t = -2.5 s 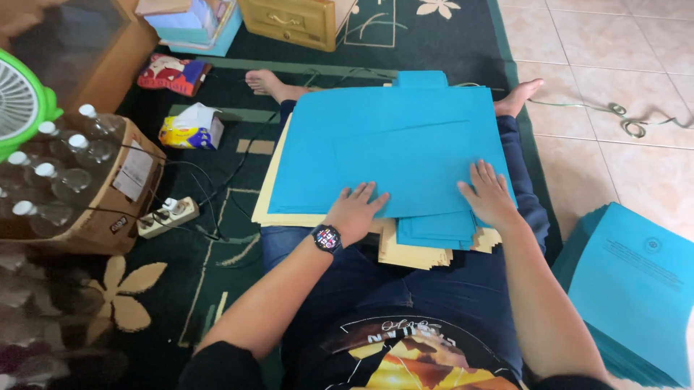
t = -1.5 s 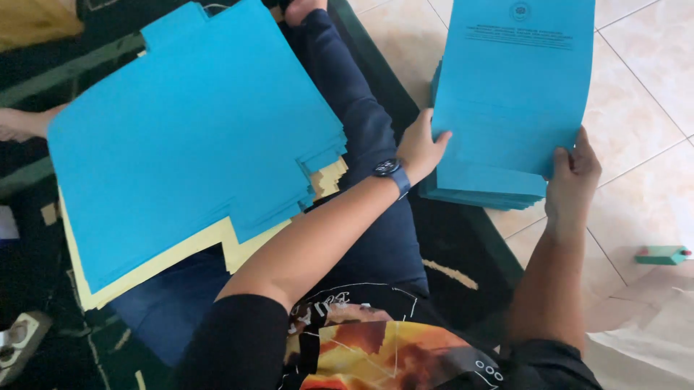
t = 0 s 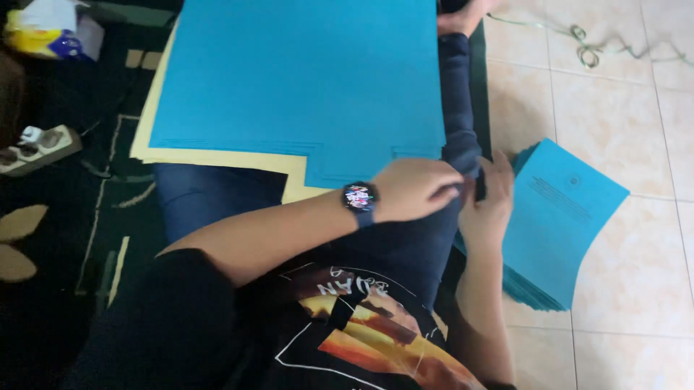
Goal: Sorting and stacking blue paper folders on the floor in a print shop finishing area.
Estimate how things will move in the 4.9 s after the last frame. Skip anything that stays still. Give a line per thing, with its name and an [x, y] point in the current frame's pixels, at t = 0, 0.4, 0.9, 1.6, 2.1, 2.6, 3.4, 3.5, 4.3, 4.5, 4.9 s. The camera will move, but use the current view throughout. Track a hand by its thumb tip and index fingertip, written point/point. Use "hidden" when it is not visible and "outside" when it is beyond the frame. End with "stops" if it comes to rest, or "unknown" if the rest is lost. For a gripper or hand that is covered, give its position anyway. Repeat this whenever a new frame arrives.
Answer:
blue paper folder: [304, 70] [360, 75] [336, 108] [337, 104] [340, 98] [340, 95] [354, 81] [351, 79] [346, 79] [348, 78] [351, 68]
stack of unfolded blue folder sheets: [304, 76] [333, 68] [322, 94] [341, 101] [340, 97] [344, 102] [352, 85] [349, 83] [346, 84] [347, 83] [348, 73]
left hand: [447, 193]/[454, 183] [353, 121]/[344, 85] [322, 173]/[329, 104] [312, 157]/[335, 124] [316, 164]/[339, 132] [314, 177]/[343, 146] [339, 146]/[352, 125] [334, 152]/[350, 125] [318, 112]/[314, 85] [318, 115]/[315, 88] [323, 129]/[306, 93]
right hand: [469, 185]/[480, 162] [449, 102]/[478, 96] [430, 104]/[463, 100] [432, 124]/[471, 114] [438, 122]/[466, 108] [431, 122]/[458, 113] [439, 112]/[454, 105] [436, 113]/[452, 107] [445, 123]/[465, 109] [458, 129]/[464, 115] [454, 142]/[477, 121]

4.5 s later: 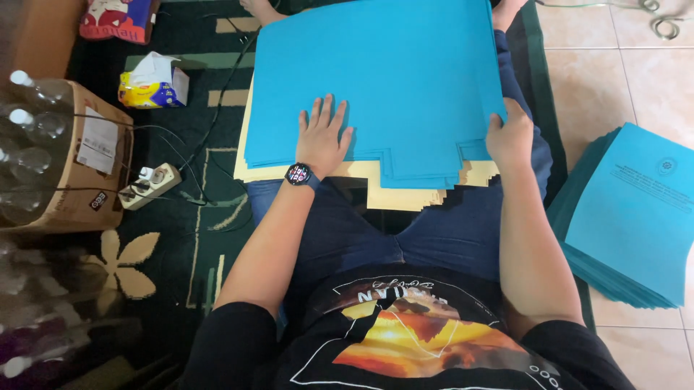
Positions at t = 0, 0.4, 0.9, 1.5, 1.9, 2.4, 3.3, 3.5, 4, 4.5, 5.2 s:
blue paper folder: [374, 87] [374, 77] [373, 83] [369, 85] [366, 83] [367, 80] [366, 85] [353, 84] [328, 87] [341, 86] [331, 95]
left hand: [350, 127]/[344, 102] [357, 140]/[337, 108] [395, 192]/[398, 133] [398, 188]/[399, 129] [403, 192]/[396, 127] [393, 153]/[400, 131] [384, 174]/[385, 158] [418, 161]/[408, 141] [415, 148]/[419, 123] [415, 153]/[419, 124] [423, 185]/[423, 149]
right hand: [494, 119]/[499, 104] [492, 133]/[515, 108] [429, 189]/[435, 143] [423, 187]/[432, 143] [445, 147]/[449, 136] [405, 170]/[413, 138] [485, 137]/[516, 117] [446, 152]/[465, 137] [422, 171]/[416, 157] [442, 52]/[451, 26] [452, 152]/[443, 132]

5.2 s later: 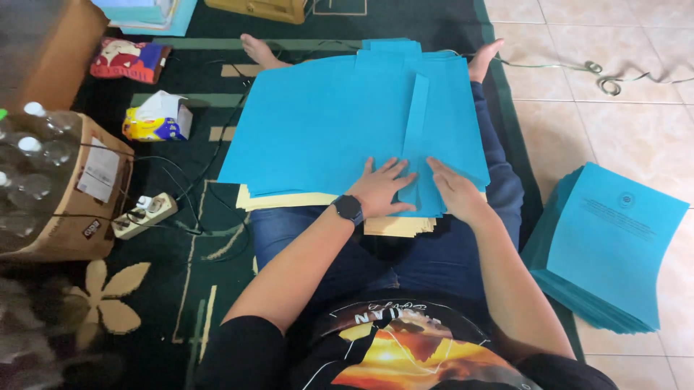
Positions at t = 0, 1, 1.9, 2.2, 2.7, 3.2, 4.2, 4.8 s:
blue paper folder: [331, 125] [385, 160] [384, 162] [389, 161] [394, 158] [390, 173] [652, 205] [603, 235]
left hand: [414, 206]/[413, 175] [307, 153]/[312, 146] [355, 148]/[356, 126] [341, 143]/[329, 123] [341, 140]/[324, 120] [358, 230]/[363, 192] [556, 221]/[558, 203] [544, 276]/[543, 238]
right hand: [439, 176]/[431, 160] [480, 153]/[480, 144] [382, 143]/[384, 117] [426, 125]/[441, 103] [436, 133]/[450, 105] [452, 213]/[465, 187] [689, 286]/outside [635, 299]/[655, 291]

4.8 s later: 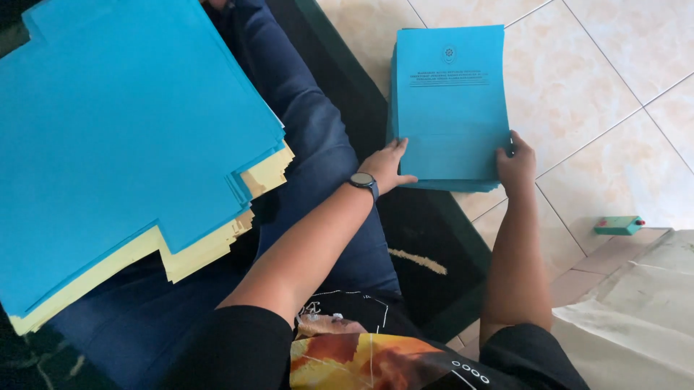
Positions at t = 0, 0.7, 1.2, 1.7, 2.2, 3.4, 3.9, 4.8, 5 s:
blue paper folder: [451, 105] [442, 103] [413, 141] stops
blue paper folder: [125, 141] [125, 141] [87, 166] [66, 183] [70, 181] [90, 173] [95, 168] [45, 201] [56, 189]
left hand: [419, 178]/[404, 138] [417, 181]/[403, 143] [224, 226]/[193, 183] [229, 232]/[189, 184] [180, 216]/[145, 191] [204, 220]/[200, 193] [201, 219]/[201, 193] [181, 223]/[176, 186] [193, 225]/[196, 196]
right hand: [501, 150]/[513, 132] [488, 158]/[515, 138] [266, 193]/[248, 178] [245, 215]/[221, 180] [225, 179]/[230, 168] [255, 227]/[242, 193] [253, 194]/[233, 176] [257, 177]/[234, 151] [247, 188]/[227, 155]

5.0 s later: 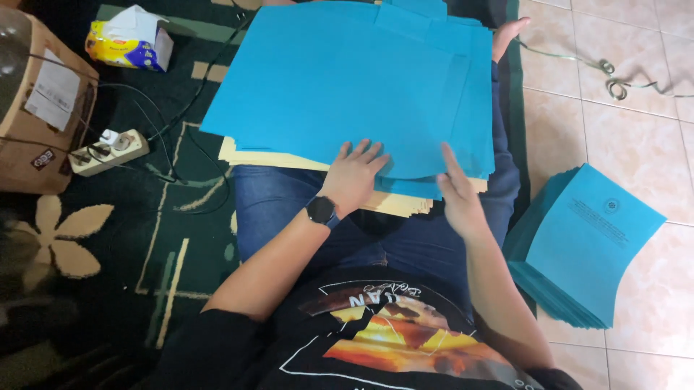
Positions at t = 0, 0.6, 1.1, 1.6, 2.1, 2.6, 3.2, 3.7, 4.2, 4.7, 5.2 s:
blue paper folder: [345, 89] [315, 95] [318, 97] [316, 94] [326, 95] [380, 106] [385, 102] [374, 124] [371, 130] [378, 129] [370, 127]
left hand: [368, 174]/[387, 157] [362, 179]/[395, 144] [366, 181]/[393, 168] [371, 183]/[398, 164] [369, 183]/[399, 170] [366, 169]/[391, 165] [293, 76]/[290, 64] [346, 114]/[328, 87] [323, 112]/[312, 90] [351, 112]/[339, 89] [332, 192]/[337, 165]
right hand: [443, 176]/[444, 146] [395, 180]/[392, 162] [409, 125]/[418, 100] [400, 124]/[414, 98] [418, 78]/[436, 57] [484, 153]/[517, 118] [463, 107]/[478, 86] [440, 120]/[445, 97] [392, 102]/[401, 75] [404, 99]/[416, 73] [439, 170]/[453, 144]

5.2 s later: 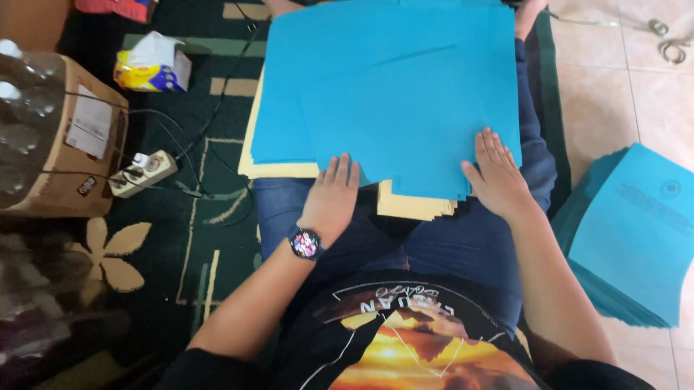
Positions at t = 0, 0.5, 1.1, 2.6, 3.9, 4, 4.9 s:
blue paper folder: [390, 121] [441, 126] outside [664, 238] [630, 236] stops
blue paper folder: [352, 43] [352, 43] [352, 43] [352, 43] [339, 92] [353, 93] [370, 98]
left hand: [351, 189]/[356, 161] [344, 177]/[373, 149] [641, 232]/[639, 212] [583, 281]/[590, 259] [406, 190]/[397, 132] [403, 175]/[400, 129] [404, 167]/[402, 148]
right hand: [465, 165]/[480, 136] [556, 180]/[546, 164] outside [678, 310]/outside [449, 153]/[460, 135] [451, 156]/[479, 117] [422, 179]/[431, 154]

